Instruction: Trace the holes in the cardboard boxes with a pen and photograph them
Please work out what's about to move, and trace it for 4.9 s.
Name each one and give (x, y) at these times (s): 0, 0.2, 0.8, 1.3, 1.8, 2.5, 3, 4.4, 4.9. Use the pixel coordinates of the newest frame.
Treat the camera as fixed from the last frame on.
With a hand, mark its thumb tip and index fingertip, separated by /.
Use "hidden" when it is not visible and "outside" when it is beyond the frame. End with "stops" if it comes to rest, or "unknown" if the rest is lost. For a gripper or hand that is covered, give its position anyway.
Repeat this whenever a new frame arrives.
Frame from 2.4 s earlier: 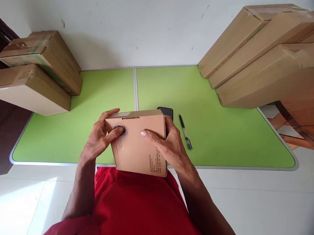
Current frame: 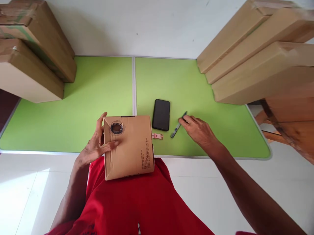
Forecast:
brown cardboard box with printed text and round hole: (129, 148) (129, 146) (137, 151) (138, 151) (138, 151) (125, 147) (124, 149) hidden (110, 156)
black and clear pen: (179, 125) (191, 131) (171, 156) (166, 158) (186, 149) (181, 123) stops
black smartphone: (161, 115) (161, 115) (161, 115) (161, 115) (161, 115) (161, 115) (161, 112) (140, 145) (136, 144)
left hand: (119, 140)/(105, 113) (119, 141)/(105, 113) (131, 148)/(118, 112) (131, 149)/(115, 112) (129, 146)/(113, 111) (113, 137)/(99, 112) (112, 139)/(99, 113) unknown
right hand: (187, 123)/(177, 126) (191, 121)/(191, 130) (143, 141)/(137, 137) (137, 142)/(131, 142) (152, 132)/(148, 132) (188, 121)/(174, 115) (147, 122)/(162, 117) (153, 140)/(135, 146) unknown

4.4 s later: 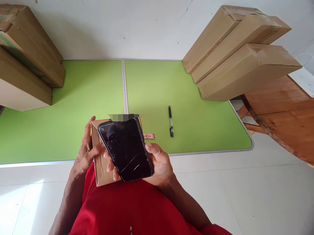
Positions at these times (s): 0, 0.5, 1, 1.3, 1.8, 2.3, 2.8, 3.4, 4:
brown cardboard box with printed text and round hole: hidden (103, 161) (103, 159) (102, 160) (103, 158) (118, 151) (120, 152) (125, 148) (118, 134)
black smartphone: (126, 149) (122, 149) (119, 148) (118, 148) (122, 147) (161, 113) (163, 110) (157, 114) (157, 114)

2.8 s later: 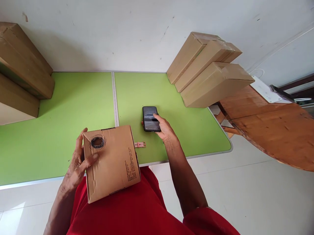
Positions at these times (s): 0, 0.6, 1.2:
brown cardboard box with printed text and round hole: (111, 163) (116, 159) (109, 145)
black smartphone: (151, 119) (146, 123) (146, 123)
left hand: (96, 152)/(85, 131) (100, 151)/(87, 126) (64, 141)/(64, 122)
right hand: (151, 113)/(150, 116) (150, 124)/(152, 125) (118, 128)/(113, 130)

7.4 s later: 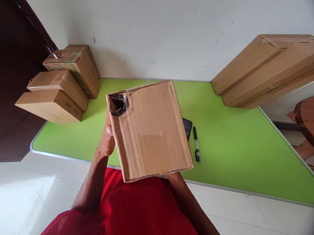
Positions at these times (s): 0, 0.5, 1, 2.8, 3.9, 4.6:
pale cardboard box with torn corner hole: hidden hidden (149, 123) (169, 132) (165, 130) (172, 134)
black and clear pen: (196, 144) (196, 144) (196, 144) hidden (199, 147) (249, 163)

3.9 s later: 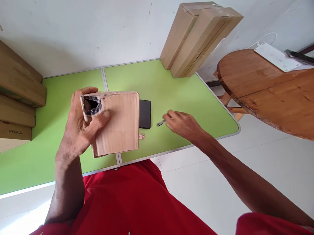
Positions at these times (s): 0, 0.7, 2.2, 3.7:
black and clear pen: (161, 122) (166, 131) (172, 120) (148, 135)
left hand: (109, 115)/(98, 94) (115, 119)/(101, 97) (111, 115)/(96, 96) (104, 118)/(92, 97)
right hand: (170, 117)/(165, 119) (115, 119)/(111, 112) (123, 104)/(119, 95) (134, 119)/(142, 111)

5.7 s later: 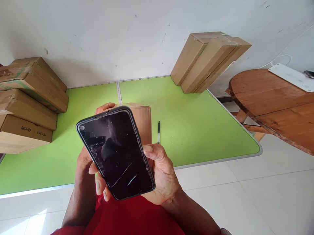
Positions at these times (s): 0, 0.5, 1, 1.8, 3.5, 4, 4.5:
pale cardboard box with torn corner hole: hidden hidden hidden (128, 133) (80, 141) (24, 195) outside
black smartphone: (117, 153) (129, 150) (151, 140) (153, 122) (148, 124) stops
right hand: (145, 144)/(123, 151) (151, 135)/(134, 147) (170, 130)/(144, 138) (152, 118)/(152, 120) unknown

